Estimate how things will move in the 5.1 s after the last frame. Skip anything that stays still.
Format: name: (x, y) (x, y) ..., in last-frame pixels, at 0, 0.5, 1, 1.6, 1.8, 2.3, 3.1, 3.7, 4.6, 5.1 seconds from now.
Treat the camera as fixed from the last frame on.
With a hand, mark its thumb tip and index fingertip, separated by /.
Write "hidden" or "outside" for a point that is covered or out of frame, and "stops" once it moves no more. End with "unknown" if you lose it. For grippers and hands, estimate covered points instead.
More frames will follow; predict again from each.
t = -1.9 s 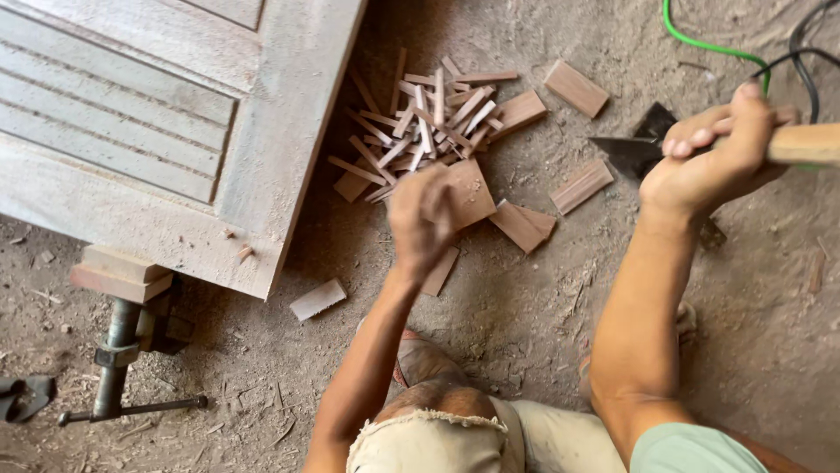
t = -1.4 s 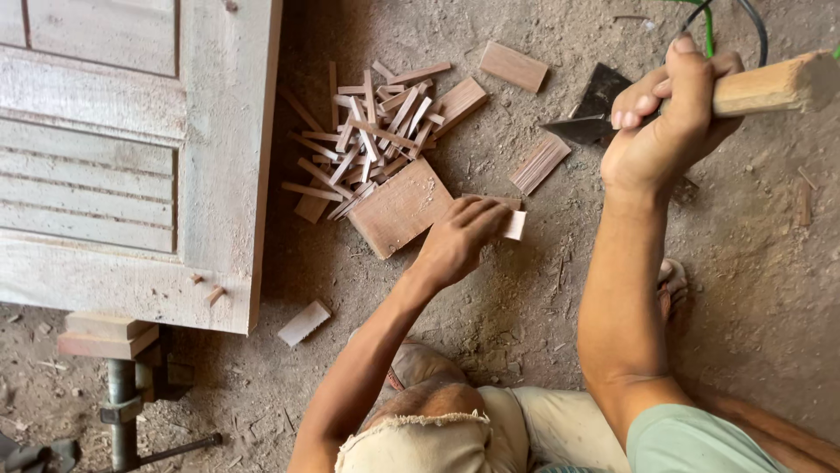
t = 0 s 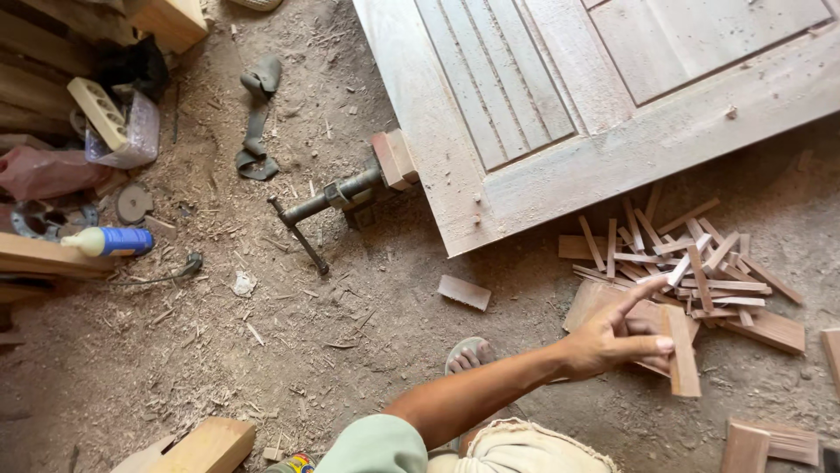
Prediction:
wooden-handled chisel: hidden hidden (816, 408) outside outside outside (837, 411) (806, 423) (805, 375) (772, 358)
small flat wood block: (680, 351) (661, 315) (650, 340) (670, 302) (649, 282) (673, 323) (675, 327) (687, 339) (696, 330) (701, 326)
left hand: (664, 345)/(667, 292) (658, 339)/(668, 291) (664, 363)/(686, 326) (636, 293)/(657, 264) (613, 266)/(642, 257) (655, 352)/(692, 317) (652, 349)/(698, 316) (668, 340)/(709, 332) (694, 343)/(730, 316) (681, 350)/(707, 308)

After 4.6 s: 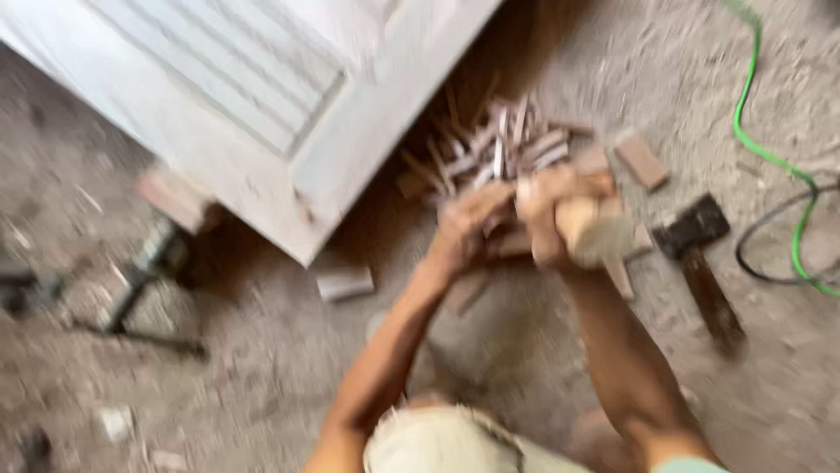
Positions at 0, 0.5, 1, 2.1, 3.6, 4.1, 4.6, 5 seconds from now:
wooden-handled chisel: (577, 221) (564, 200) (603, 193) (648, 230) (584, 301) (547, 283) (545, 287) (562, 268)
small flat wood block: (507, 216) (505, 209) (466, 202) (502, 224) hidden hidden hidden hidden
left hand: (516, 222)/(522, 187) (514, 228)/(510, 186) (460, 207)/(460, 183) (516, 239)/(511, 195) (519, 234)/(526, 210) stops
right hand: (533, 196)/(543, 223) (517, 186)/(524, 207) (582, 156)/(582, 184) (612, 187)/(626, 221) (529, 237)/(541, 263) (514, 243)/(524, 255) (512, 252)/(528, 260) (534, 252)/(543, 262)

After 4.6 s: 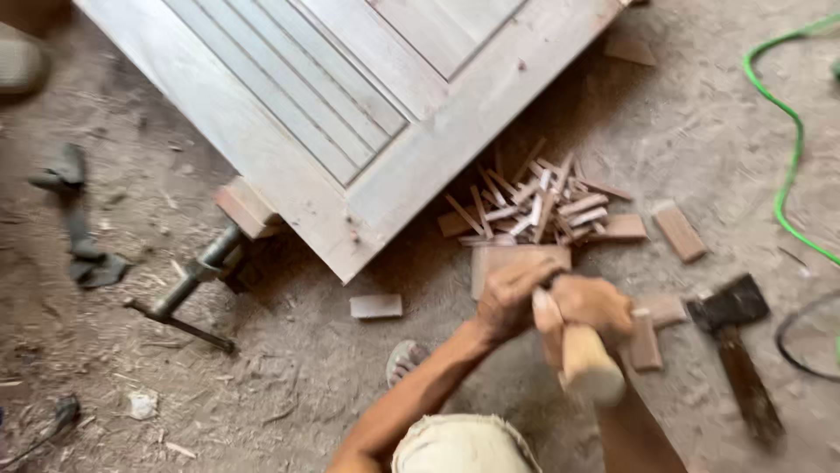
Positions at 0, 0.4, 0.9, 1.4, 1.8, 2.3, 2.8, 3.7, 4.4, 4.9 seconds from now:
wooden-handled chisel: (581, 348) (599, 332) (627, 360) (579, 257) (633, 220) (741, 292) (681, 294) (615, 320) (594, 265) (749, 304)
small flat wood block: hidden hidden hidden hidden (509, 243) (531, 278) (538, 269) (548, 288) (537, 272) (541, 205)
left hand: (557, 293)/(564, 268) (561, 294)/(566, 272) (561, 286)/(560, 261) (536, 275)/(539, 231) (515, 258)/(509, 228) (550, 289)/(548, 264) (555, 285)/(552, 247) (555, 277)/(559, 260) (552, 273)/(557, 238) (500, 212)/(498, 190)
right hand: (552, 309)/(567, 319) (572, 313)/(580, 323) (581, 294)/(585, 310) (554, 244)/(556, 266) (618, 194)/(619, 224) (728, 244)/(728, 278) (649, 249)/(655, 282) (592, 305)/(602, 307) (563, 242)/(567, 262) (740, 261)/(740, 288)

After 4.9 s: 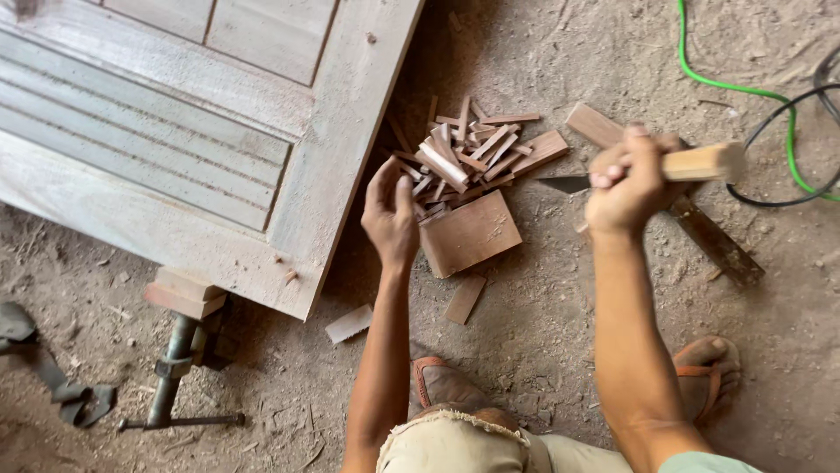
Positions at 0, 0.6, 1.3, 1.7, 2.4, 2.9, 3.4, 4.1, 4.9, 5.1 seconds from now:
wooden-handled chisel: (656, 168) (706, 171) (657, 155) (654, 153) (655, 154) (676, 170) (646, 159) (636, 150) (618, 152) (639, 162)
small flat wood block: (444, 160) (444, 160) (444, 160) (444, 160) (462, 137) hidden hidden hidden hidden hidden
pile of thin wood sticks: (462, 151) (462, 151) (462, 151) (462, 151) (468, 128) (485, 102) (494, 105) stops
thin brown wood slat: (377, 214) (377, 214) (377, 214) (377, 214) (396, 160) (410, 141) stops
left hand: (408, 184)/(397, 164) (493, 393)/(511, 323) unknown
right hand: (631, 131)/(643, 157) (685, 137)/(700, 163) (619, 137)/(637, 156) (622, 138)/(639, 173) (613, 138)/(629, 165) (633, 152)/(653, 180) (610, 143)/(616, 155) (607, 136)/(617, 151) (590, 156)/(611, 154) (611, 158)/(630, 159)

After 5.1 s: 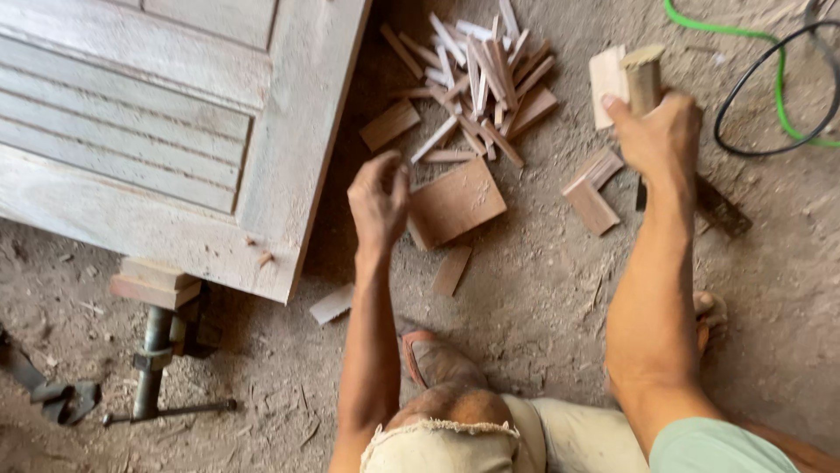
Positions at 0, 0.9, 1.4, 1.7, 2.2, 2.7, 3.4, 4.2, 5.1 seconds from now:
wooden-handled chisel: (646, 108) (664, 98) (625, 149) (604, 144) (579, 119) (517, 141) (580, 170) (571, 257) (518, 174)
small flat wood block: (608, 87) (579, 78) (565, 81) stops
striped wood block: (598, 169) (598, 169) (591, 182) (555, 147) (453, 194) (398, 200) (457, 197) hidden (461, 206)
left hand: (404, 165)/(402, 156) (495, 257)/(493, 246) (498, 257)/(496, 243) (509, 237)/(503, 215) (435, 190)/(429, 154) (359, 198)/(378, 175) (491, 216)/(454, 163) (482, 210)/(472, 176) (479, 208)/(457, 163)
right hand: (615, 106)/(637, 105) (615, 103)/(644, 100) (591, 143)/(625, 129) (560, 168)/(563, 128) (528, 128)/(532, 143) (509, 110)/(516, 131) (533, 147)/(564, 169) (494, 213)/(520, 226) (488, 161)/(499, 172)

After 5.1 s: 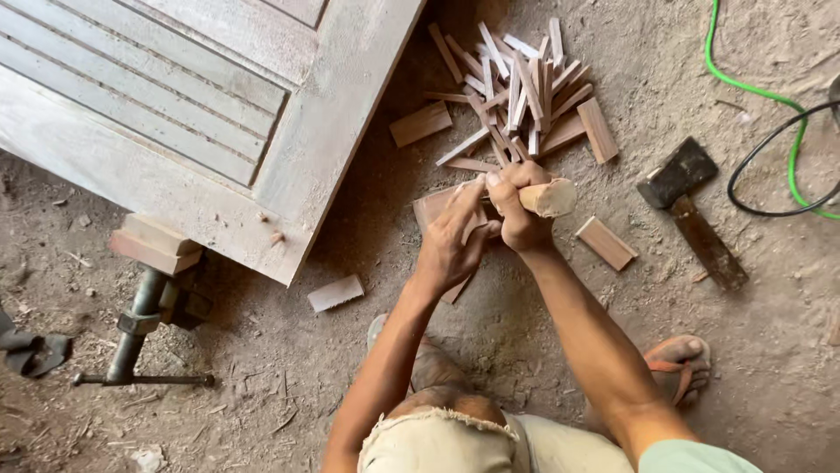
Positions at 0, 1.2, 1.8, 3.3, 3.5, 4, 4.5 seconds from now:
wooden-handled chisel: (535, 198) (567, 211) (554, 274) (589, 215) (581, 223) (543, 248) (537, 224)
left hand: (492, 227)/(477, 179) (491, 207)/(489, 172) (476, 229)/(483, 197) (486, 215)/(477, 173) (481, 215)/(481, 181) (490, 216)/(491, 193) (496, 219)/(498, 191)
right hand: (508, 182)/(517, 195) (525, 179)/(547, 208) (508, 243)/(515, 258) (550, 184)/(568, 207) (537, 188)/(554, 212) (500, 212)/(525, 240) (501, 176)/(510, 195)

